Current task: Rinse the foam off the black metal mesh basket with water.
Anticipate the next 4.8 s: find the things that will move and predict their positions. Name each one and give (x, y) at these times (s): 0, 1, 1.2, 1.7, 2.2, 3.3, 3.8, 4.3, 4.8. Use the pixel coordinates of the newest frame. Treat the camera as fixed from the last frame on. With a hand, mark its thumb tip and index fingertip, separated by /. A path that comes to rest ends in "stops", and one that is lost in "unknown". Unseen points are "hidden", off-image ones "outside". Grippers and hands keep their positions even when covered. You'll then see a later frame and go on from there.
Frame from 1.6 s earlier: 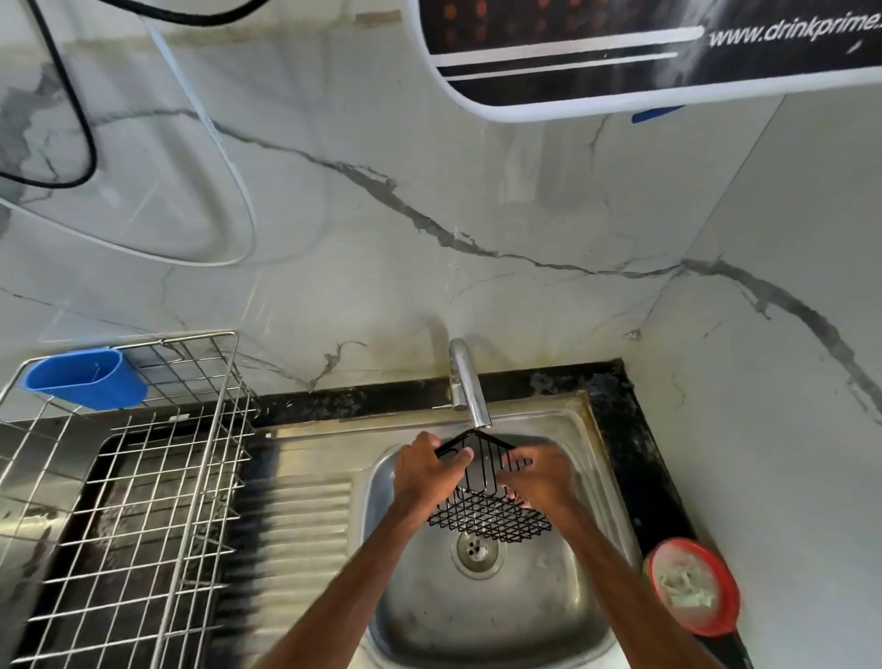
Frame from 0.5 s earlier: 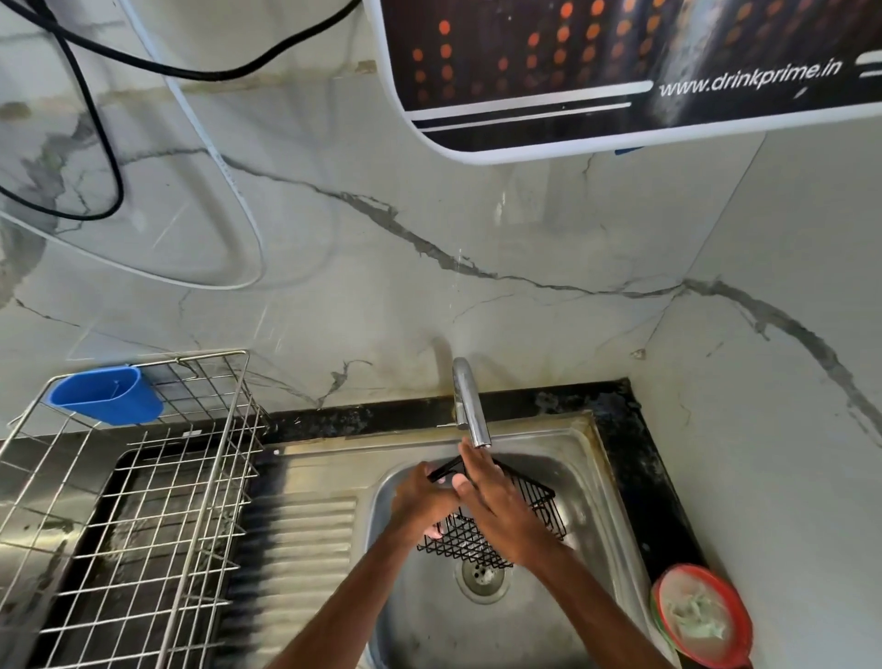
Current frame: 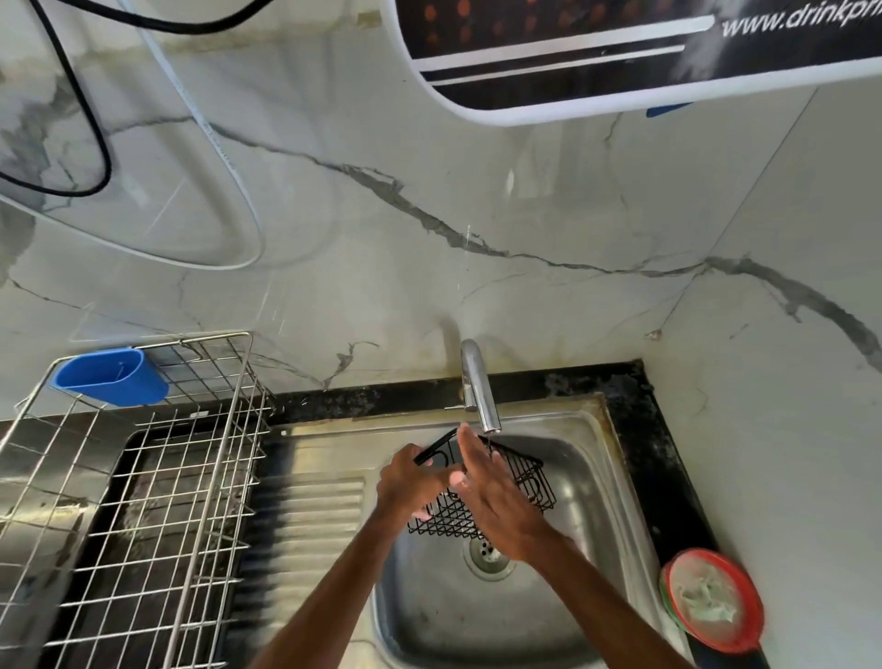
black metal mesh basket: (477, 486) (466, 471) (458, 466) (450, 479) (464, 474) (454, 476) (454, 479) (444, 469) (437, 478)
left hand: (469, 465)/(436, 457) (445, 463)/(417, 448) (442, 462)/(415, 448) (429, 475)/(405, 463) (441, 457)/(417, 446) (438, 451)/(409, 443) (435, 456)/(414, 455) (415, 445)/(394, 453) (408, 460)/(389, 460)
right hand: (456, 472)/(463, 427) (468, 469)/(475, 429) (495, 453)/(500, 419) (498, 447)/(515, 424) (435, 449)/(449, 412) (488, 502)/(499, 455) (469, 504)/(476, 452) (448, 480)/(462, 430) (448, 466)/(456, 428)

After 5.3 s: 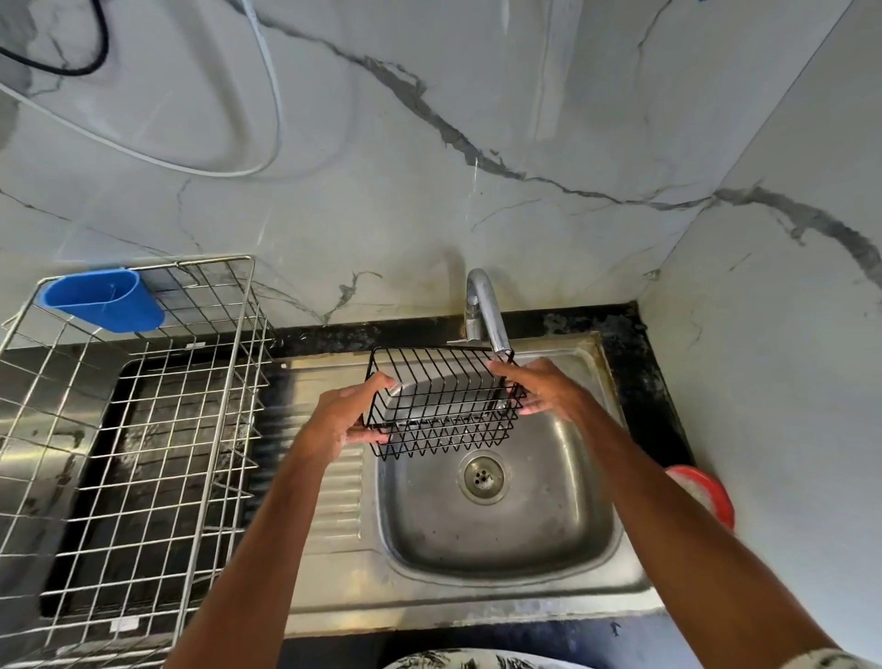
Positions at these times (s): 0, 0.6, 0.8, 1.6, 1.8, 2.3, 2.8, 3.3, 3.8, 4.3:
black metal mesh basket: (444, 401) (477, 417) (477, 419) (475, 417) (470, 420) (471, 416) (468, 410) (460, 417) stops
left hand: (399, 384)/(391, 389) (446, 383)/(436, 397) (489, 383)/(461, 392) (463, 387)/(461, 404) (463, 403)/(461, 416) (455, 406)/(456, 411) (452, 384)/(455, 396) (458, 392)/(439, 403) (449, 378)/(438, 397) (449, 383)/(443, 402)
right hand: (485, 366)/(508, 381) (491, 395)/(529, 372) (475, 395)/(520, 354) (456, 385)/(483, 344) (479, 379)/(489, 346) (504, 370)/(516, 346) (451, 389)/(469, 340) (485, 410)/(492, 365) (452, 400)/(460, 354) (465, 381)/(481, 345)

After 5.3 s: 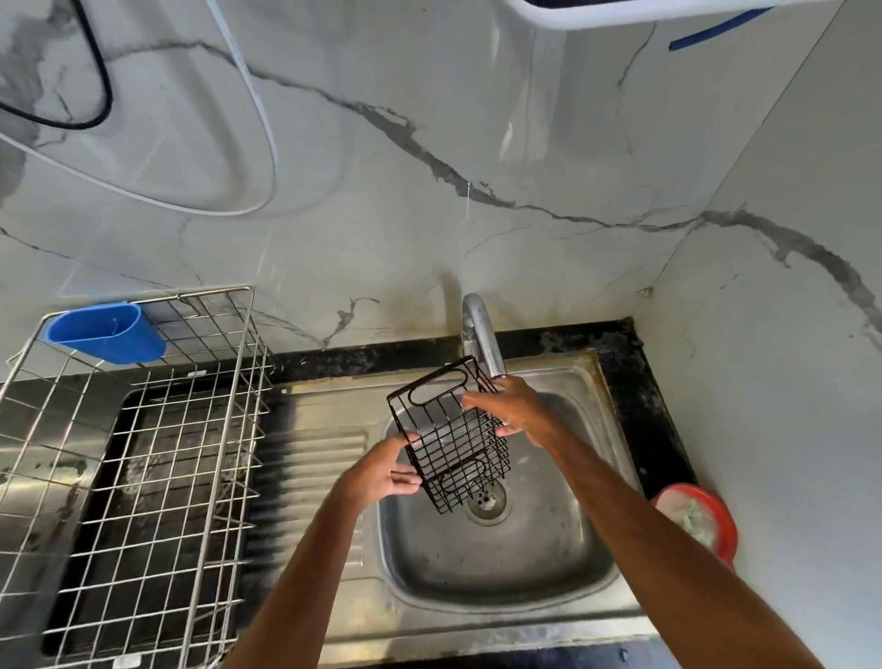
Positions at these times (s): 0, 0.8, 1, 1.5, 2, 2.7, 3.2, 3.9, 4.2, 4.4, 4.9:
black metal mesh basket: (451, 435) (481, 423) (485, 424) (472, 426) (459, 418) (459, 419) (459, 422) (454, 427) (453, 414) (458, 406) (491, 437)
left hand: (422, 438)/(416, 444) (459, 427)/(454, 425) (449, 412)/(446, 418) (452, 426)/(435, 425) (443, 417)/(411, 407) (438, 413)/(414, 418) (425, 410)/(412, 432) (438, 413)/(401, 407) (429, 400)/(389, 388) (430, 405)/(380, 384) (392, 443)/(414, 467)
right hand: (460, 399)/(488, 383) (453, 433)/(487, 379) (448, 415)/(467, 367) (481, 399)/(494, 376) (495, 382)/(491, 389) (487, 400)/(484, 376) (433, 421)/(448, 372) (499, 389)/(510, 400) (495, 425)/(516, 404) (501, 412)/(534, 384) (529, 433)/(587, 374)

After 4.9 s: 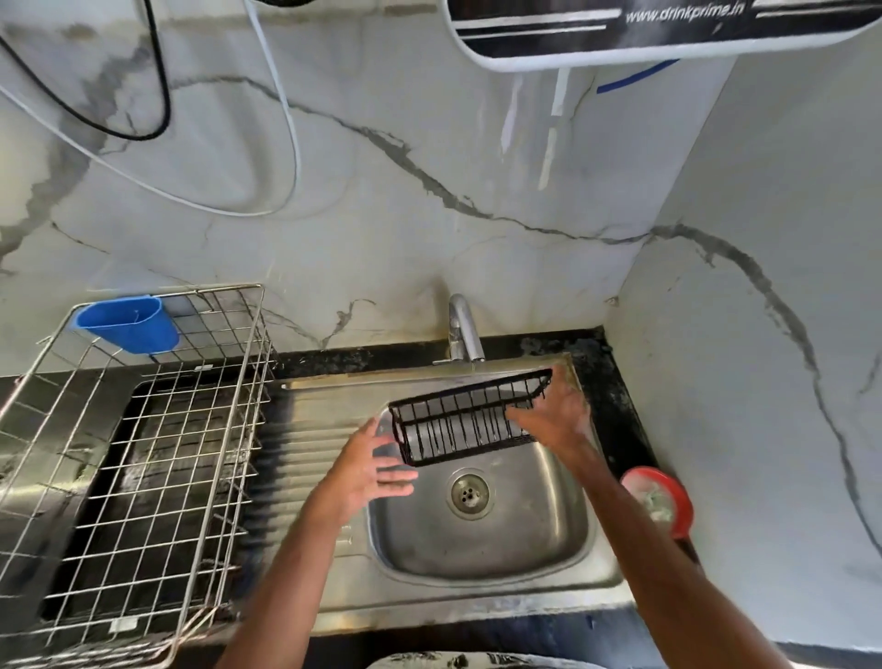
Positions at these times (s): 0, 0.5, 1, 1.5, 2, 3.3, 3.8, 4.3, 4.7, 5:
black metal mesh basket: (471, 417) (458, 451) (457, 446) (447, 464) (447, 454) (463, 438) (456, 435) (446, 438) (456, 447) (450, 442)
left hand: (383, 418)/(401, 444) (424, 464)/(435, 473) (384, 458)/(400, 460) (371, 439)/(382, 454) (415, 448)/(423, 470) (440, 353)/(463, 373) (433, 361)/(443, 369) (431, 376)/(424, 391) (444, 377)/(439, 396) (439, 375)/(441, 392)
right hand: (505, 411)/(555, 361) (485, 446)/(516, 375) (510, 401)/(524, 391) (488, 398)/(493, 401) (476, 390)/(471, 408) (462, 409)/(461, 401) (506, 416)/(501, 412) (479, 407)/(481, 409) (453, 397)/(472, 397) (446, 389)/(451, 392)

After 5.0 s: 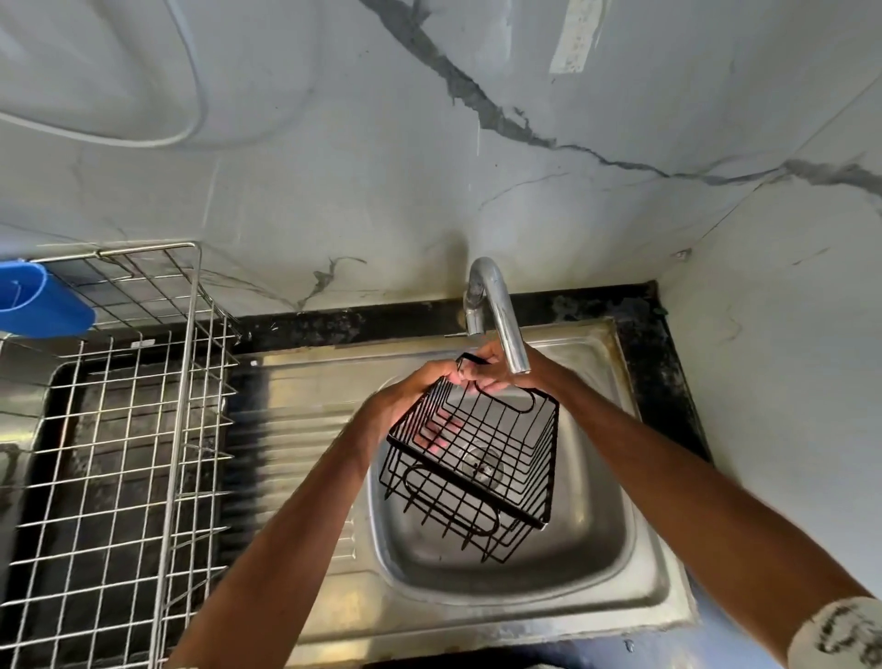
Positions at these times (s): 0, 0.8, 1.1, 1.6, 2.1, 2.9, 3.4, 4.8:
black metal mesh basket: (473, 458) (477, 452) (480, 455) (483, 455) (476, 435) (491, 463) (477, 439) (501, 450)
left hand: (461, 380)/(461, 395) (471, 380)/(466, 384) (473, 377)/(472, 391) (469, 381)/(471, 367) (456, 362)/(428, 344) (471, 368)/(451, 390) (450, 359)/(434, 392) (471, 366)/(460, 393)
right hand: (465, 381)/(469, 380) (500, 409)/(505, 402) (482, 395)/(493, 373) (498, 409)/(511, 386) (509, 375)/(508, 383) (488, 377)/(485, 386) (502, 390)/(501, 393) (494, 403)/(492, 398)

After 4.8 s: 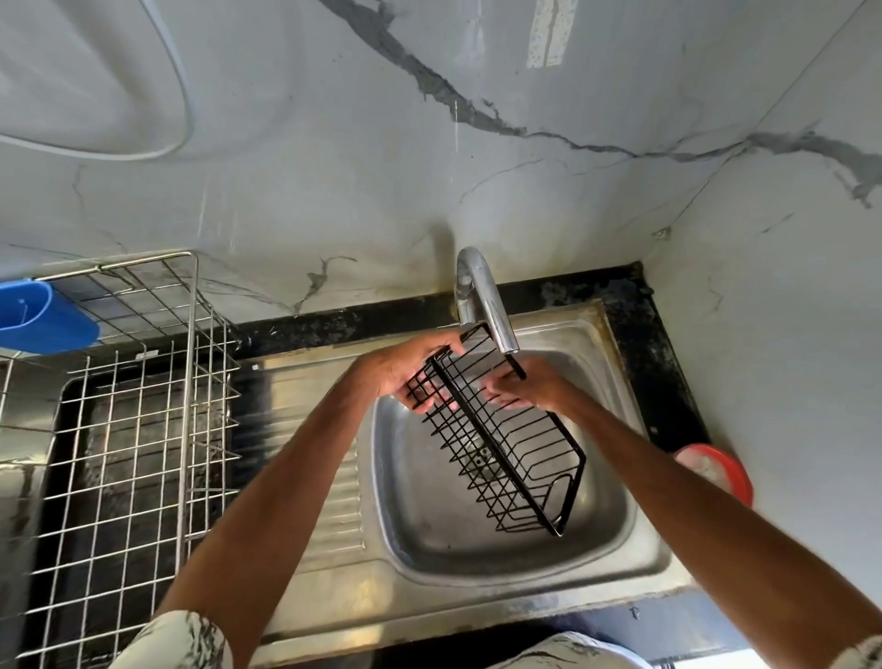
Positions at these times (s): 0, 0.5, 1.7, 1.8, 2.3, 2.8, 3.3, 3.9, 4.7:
black metal mesh basket: (498, 430) (491, 422) (470, 401) (471, 398) (471, 415) (463, 392) (461, 396) (450, 410) (460, 437)
left hand: (464, 352)/(456, 379) (464, 347)/(457, 361) (428, 343)/(425, 369) (424, 339)/(423, 374) (423, 343)/(419, 386) (423, 333)/(421, 372) (416, 344)/(417, 369) (394, 368)/(380, 350) (456, 395)/(435, 368)
right hand: (490, 388)/(488, 384) (470, 365)/(474, 343) (526, 407)/(522, 410) (527, 399)/(522, 406) (465, 347)/(459, 333) (505, 351)/(483, 392) (494, 384)/(491, 390) (487, 381)/(493, 399) (481, 377)/(485, 380)

